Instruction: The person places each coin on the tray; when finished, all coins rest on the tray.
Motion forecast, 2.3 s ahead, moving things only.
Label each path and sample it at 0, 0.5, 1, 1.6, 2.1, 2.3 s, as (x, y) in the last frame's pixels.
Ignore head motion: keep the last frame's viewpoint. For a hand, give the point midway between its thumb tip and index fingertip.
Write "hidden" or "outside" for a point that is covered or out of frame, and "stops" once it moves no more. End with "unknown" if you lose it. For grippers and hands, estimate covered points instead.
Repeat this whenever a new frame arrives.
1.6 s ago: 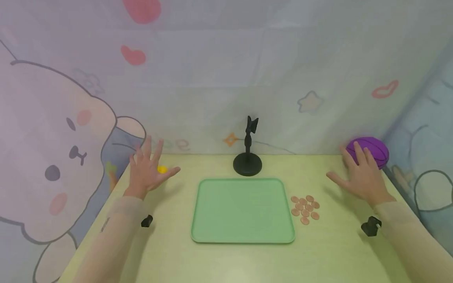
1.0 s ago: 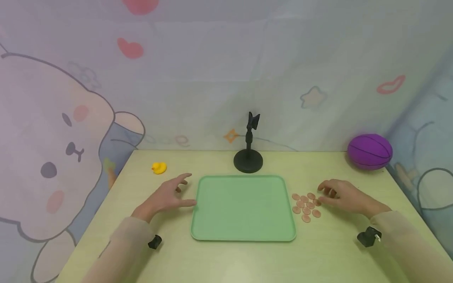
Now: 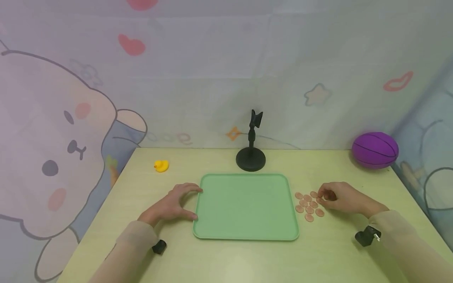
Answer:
copper coin: (320, 201) (321, 202) (322, 204) (322, 205) (314, 200) (309, 197)
right hand: (312, 197) (312, 198) (314, 200) (315, 201) (306, 196) (299, 196)

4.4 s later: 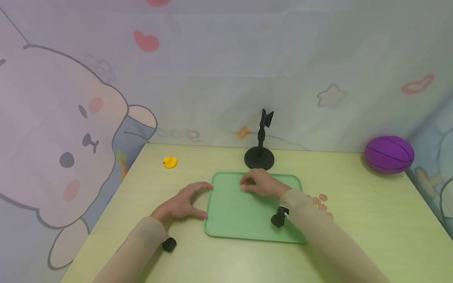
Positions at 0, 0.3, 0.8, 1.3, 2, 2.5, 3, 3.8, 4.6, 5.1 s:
right hand: (240, 184) (238, 186) (237, 186) (236, 185) (256, 187) (286, 188) (313, 190) (314, 194) stops

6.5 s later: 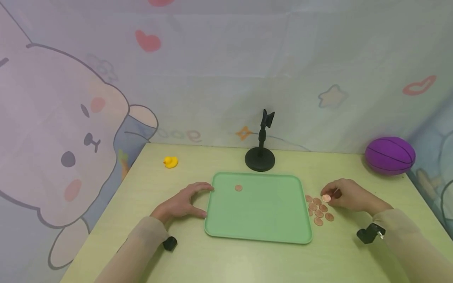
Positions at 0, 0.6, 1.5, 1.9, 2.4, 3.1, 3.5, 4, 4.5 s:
copper coin: (326, 198) (314, 191) (270, 186) (261, 186) (254, 187) stops
right hand: (316, 196) (305, 190) (265, 185) (257, 184) (250, 185) (248, 185) (247, 185) (256, 184) (280, 184)

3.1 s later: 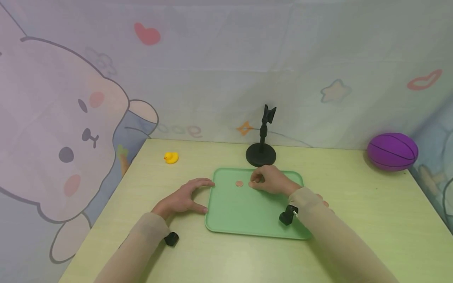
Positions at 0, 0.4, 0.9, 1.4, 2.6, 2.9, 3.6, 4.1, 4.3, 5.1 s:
right hand: (248, 182) (248, 181) (257, 180) (281, 181) (309, 192) (310, 191) stops

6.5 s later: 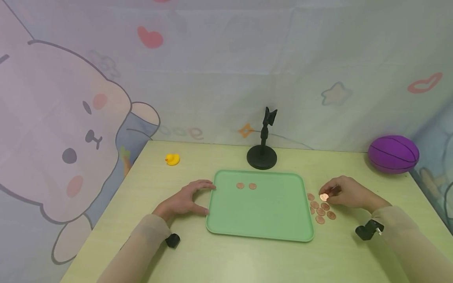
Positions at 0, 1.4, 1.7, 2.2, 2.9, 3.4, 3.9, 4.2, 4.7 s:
copper coin: (324, 197) (318, 191) (306, 187) (286, 184) (271, 187) (268, 187) stops
right hand: (315, 195) (309, 190) (298, 185) (279, 183) (265, 186) (263, 185) (262, 184) (261, 183) (269, 183)

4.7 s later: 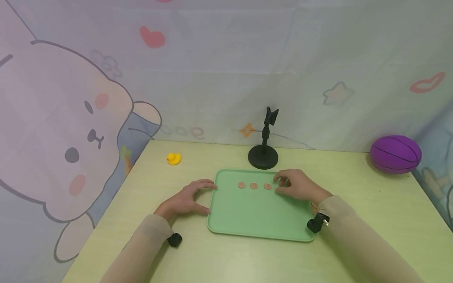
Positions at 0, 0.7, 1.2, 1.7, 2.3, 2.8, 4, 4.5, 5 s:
right hand: (270, 183) (297, 183) (310, 191) (306, 192) (305, 193) (306, 194) (312, 192) stops

